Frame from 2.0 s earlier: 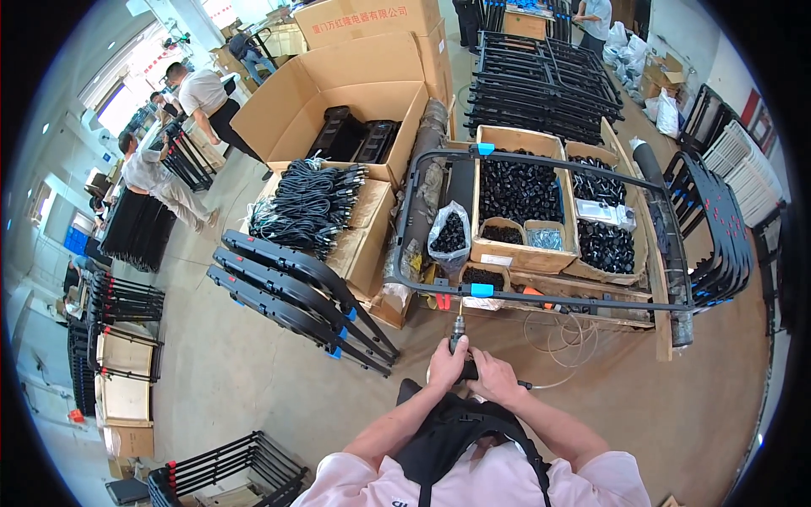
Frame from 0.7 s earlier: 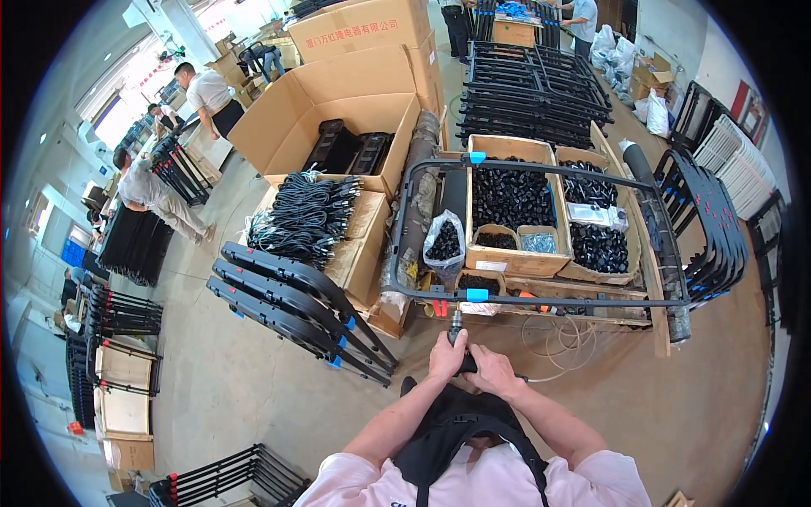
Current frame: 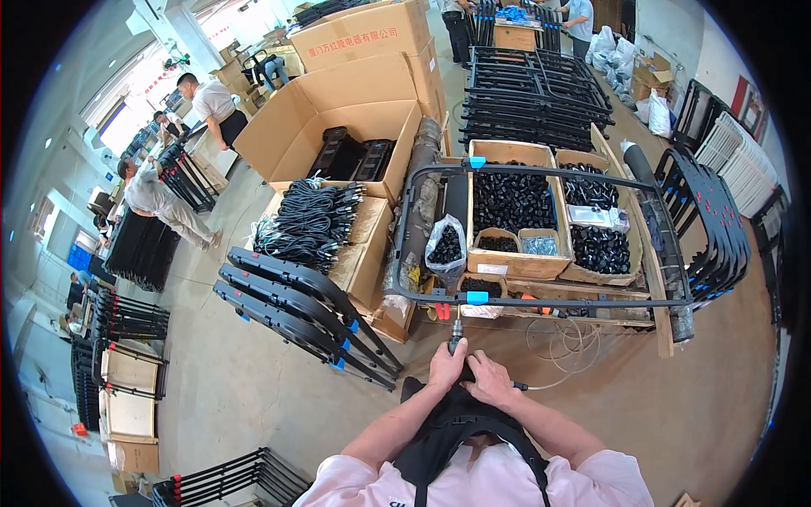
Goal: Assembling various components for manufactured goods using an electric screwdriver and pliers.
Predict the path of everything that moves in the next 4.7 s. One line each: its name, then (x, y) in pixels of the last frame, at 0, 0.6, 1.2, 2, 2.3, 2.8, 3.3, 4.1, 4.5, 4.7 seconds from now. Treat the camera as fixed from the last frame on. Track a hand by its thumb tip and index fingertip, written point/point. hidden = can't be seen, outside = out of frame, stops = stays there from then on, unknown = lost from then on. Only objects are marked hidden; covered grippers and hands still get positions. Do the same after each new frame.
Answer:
black electric screwdriver: (463, 360) (475, 370) (479, 366) (480, 356) (479, 356) (478, 360) (479, 367) (618, 307) stops
left hand: (464, 340)/(455, 352) (476, 349)/(468, 361) (479, 343)/(470, 355) (480, 335)/(469, 345) (481, 332)/(469, 343) (482, 341)/(471, 350) (480, 356)/(473, 365) (608, 264)/(602, 263) (607, 267)/(599, 260) (616, 232)/(613, 227)
right hand: (465, 385)/(470, 364) (477, 393)/(485, 364) (482, 387)/(491, 356) (482, 380)/(493, 343) (482, 377)/(488, 352) (483, 384)/(488, 363) (487, 394)/(488, 369) (610, 327)/(620, 316) (620, 343)/(619, 346) (626, 281)/(626, 282)

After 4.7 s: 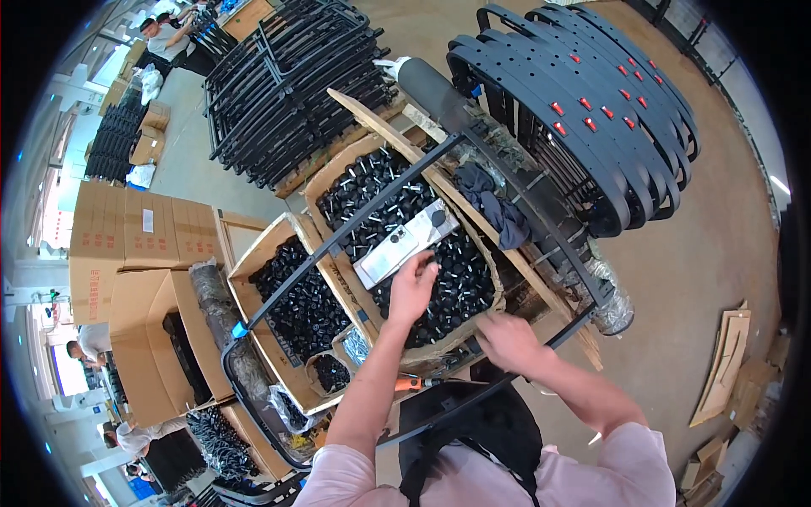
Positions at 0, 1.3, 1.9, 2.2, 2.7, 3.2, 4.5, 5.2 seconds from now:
black tubular frame with blue clips: (399, 314) (411, 310) (429, 303) (432, 305) (432, 304) (434, 304) (442, 306) (435, 302)
black threaded knob: (424, 262) (454, 129) stops
black threaded knob: hidden (555, 326) (607, 322) (600, 317) (601, 307) (603, 313) (610, 314) (601, 312)
left hand: (436, 267)/(430, 255) (455, 136)/(458, 122) (456, 130)/(458, 122) (454, 133)/(455, 125) (458, 133)/(458, 123) (458, 133)/(458, 122) (459, 134)/(460, 123) (453, 135)/(421, 100)
right hand: (483, 338)/(484, 332) (555, 339)/(555, 314) (603, 333)/(611, 317) (598, 328)/(604, 313) (595, 310)/(607, 302) (595, 319)/(613, 319) (615, 336)/(619, 331) (596, 317)/(616, 311)

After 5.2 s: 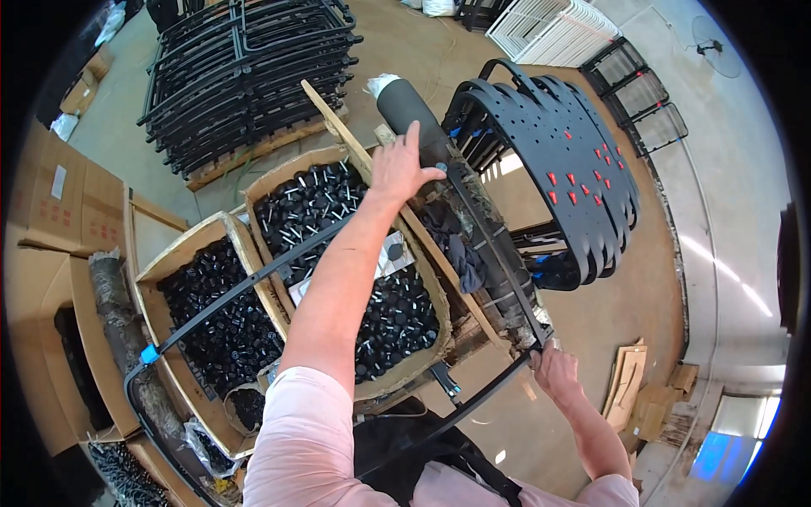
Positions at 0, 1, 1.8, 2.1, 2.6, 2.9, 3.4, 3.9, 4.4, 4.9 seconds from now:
black tubular frame with blue clips: (355, 332) (341, 331) (331, 341) (338, 341) (338, 339) (337, 336) (327, 334) (327, 334) (313, 328) (308, 330)
black threaded knob: hidden hidden hidden hidden hidden hidden (317, 196) (328, 384) (260, 261) (252, 260)
black threaded knob: hidden hidden hidden hidden hidden hidden hidden (318, 402) (293, 460) (309, 471)
left hand: (432, 171)/(412, 126) (449, 179)/(428, 164) (321, 178)/(311, 167) (324, 177)/(307, 169) (327, 183)/(312, 176) (322, 181)/(308, 176) (323, 213)/(312, 201) (331, 404)/(315, 389) (299, 466)/(295, 452) (315, 475)/(307, 463)
right hand: (535, 355)/(551, 350) (534, 356)/(548, 350) (534, 355)/(546, 356) (534, 352)/(545, 353) (534, 352)/(545, 352) (534, 353)/(545, 353) (514, 332)/(522, 319) (326, 374)/(329, 361) (268, 272)/(257, 256) (254, 268)/(257, 253)

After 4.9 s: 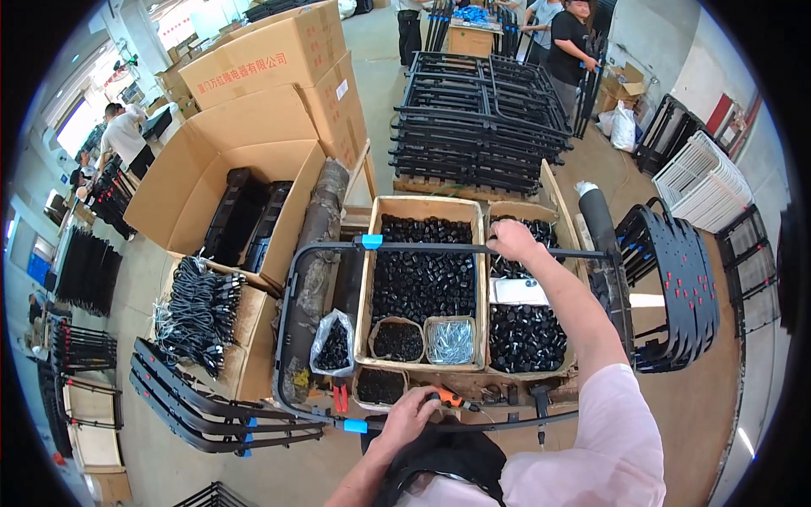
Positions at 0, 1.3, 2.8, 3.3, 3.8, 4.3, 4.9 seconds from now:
black threaded knob: (432, 398) (494, 426) (500, 430) stops
left hand: (436, 403)/(435, 391) (495, 439)/(504, 425) (498, 437)/(508, 425) (502, 436)/(510, 421) (502, 432)/(509, 428) (499, 437)/(505, 418) (509, 436)/(517, 425)
right hand: (492, 243)/(495, 237) (488, 238)/(488, 232) (489, 235)/(504, 238) (493, 249)/(507, 240) (513, 249)/(514, 240) (510, 242)/(510, 237) (511, 239)/(511, 237)

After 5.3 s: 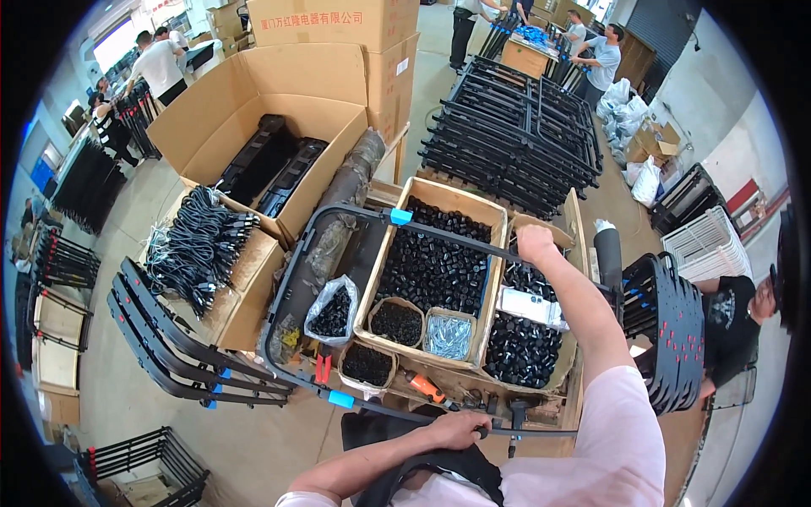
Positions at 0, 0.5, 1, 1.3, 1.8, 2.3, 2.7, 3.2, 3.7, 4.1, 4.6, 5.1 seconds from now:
black cable with white connectors: hidden hidden hidden hidden hidden hidden hidden hidden hidden hidden (186, 260) (176, 217)
left hand: (478, 438)/(490, 425) (492, 434)/(492, 430) (479, 436)/(487, 419) (477, 432)/(488, 424) (478, 432)/(489, 425) (488, 432)/(489, 426) (484, 432)/(486, 419) (478, 435)/(483, 417) (483, 432)/(492, 414) (282, 275)/(271, 265) (178, 261)/(176, 269) (167, 215)/(164, 217)
right hand: (524, 244)/(523, 242) (513, 243)/(522, 247) (519, 258)/(522, 247) (505, 245)/(519, 240) (514, 257)/(518, 244) (520, 262)/(524, 248) (505, 250)/(518, 245) (515, 255)/(520, 243) (509, 256)/(519, 246) (485, 410)/(485, 394) (492, 428)/(499, 413) (506, 426)/(512, 419)

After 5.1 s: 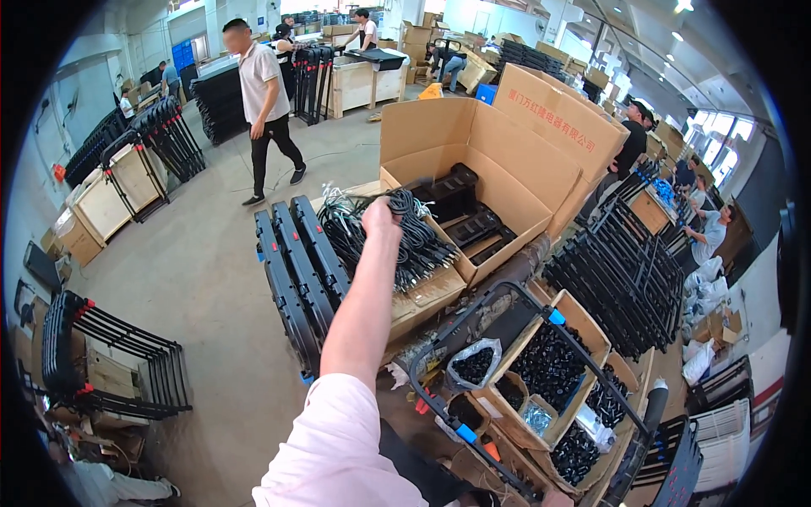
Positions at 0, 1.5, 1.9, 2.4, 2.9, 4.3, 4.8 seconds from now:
black tubular frame with blue clips: (539, 408) (547, 406) (540, 410) (538, 414) (536, 421) (530, 427) (530, 427)
black cable with white connectors: (397, 207) (502, 358) (490, 394) (479, 443) (463, 453) (463, 419) (499, 429)
left hand: (389, 198)/(385, 197) (495, 380)/(490, 377) (482, 418)/(480, 412) (468, 462)/(464, 457) (453, 473)/(449, 466) (440, 444)/(434, 456) (442, 457)/(427, 466)
right hand: (545, 503)/(549, 501) (548, 498)/(553, 493) (546, 499)/(549, 495) (531, 493)/(548, 487) (533, 503)/(545, 495) (513, 390)/(500, 391) (582, 382)/(574, 380)

